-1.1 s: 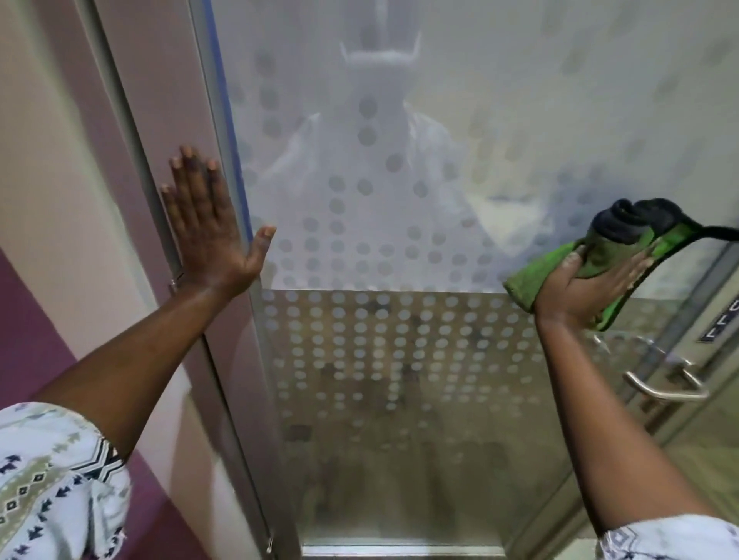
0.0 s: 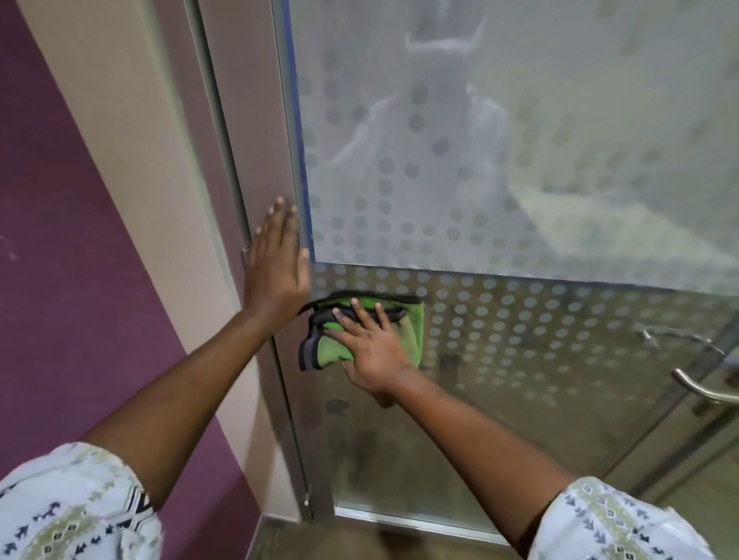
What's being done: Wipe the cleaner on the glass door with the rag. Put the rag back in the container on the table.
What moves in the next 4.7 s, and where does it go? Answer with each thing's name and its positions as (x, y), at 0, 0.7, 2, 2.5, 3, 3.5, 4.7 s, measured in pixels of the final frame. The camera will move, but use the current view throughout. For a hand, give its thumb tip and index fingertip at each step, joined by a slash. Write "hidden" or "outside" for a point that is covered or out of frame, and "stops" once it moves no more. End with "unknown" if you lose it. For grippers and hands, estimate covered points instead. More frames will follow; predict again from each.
green rag with black trim: (361, 333) (501, 509) outside hidden hidden hidden hidden
left hand: (302, 251)/(291, 209) (488, 454)/(502, 470) outside outside unknown
right hand: (344, 362)/(328, 326) (484, 459)/(469, 457) outside unknown

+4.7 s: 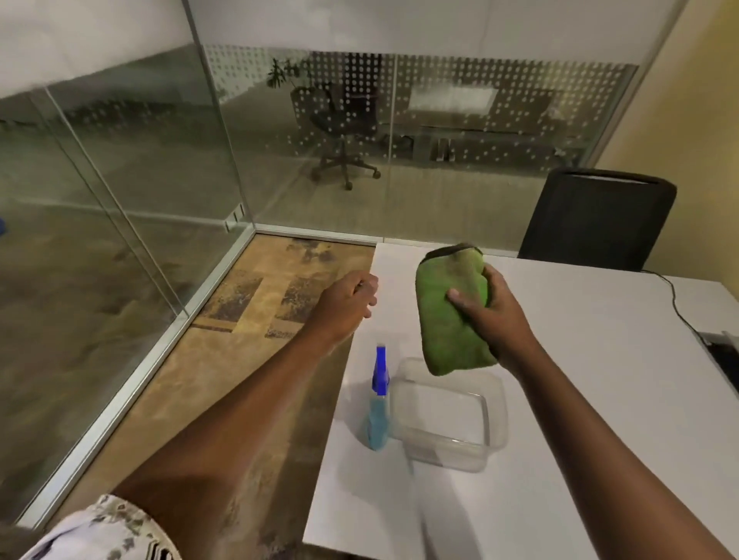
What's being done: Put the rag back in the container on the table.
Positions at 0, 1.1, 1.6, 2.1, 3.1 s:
green rag with black trim: (454, 309) (453, 398) (453, 397) (453, 398) (474, 412)
blue spray bottle: (379, 401) (380, 386) (413, 338) (413, 385) (416, 384)
left hand: (369, 285)/(378, 288) (400, 388)/(386, 372) (429, 345)/(416, 335) (430, 392)/(416, 382) (396, 426)/(377, 393)
right hand: (448, 290)/(471, 263) (450, 422)/(450, 427) (446, 419)/(454, 419) (446, 417)/(454, 405) (400, 451)/(410, 435)

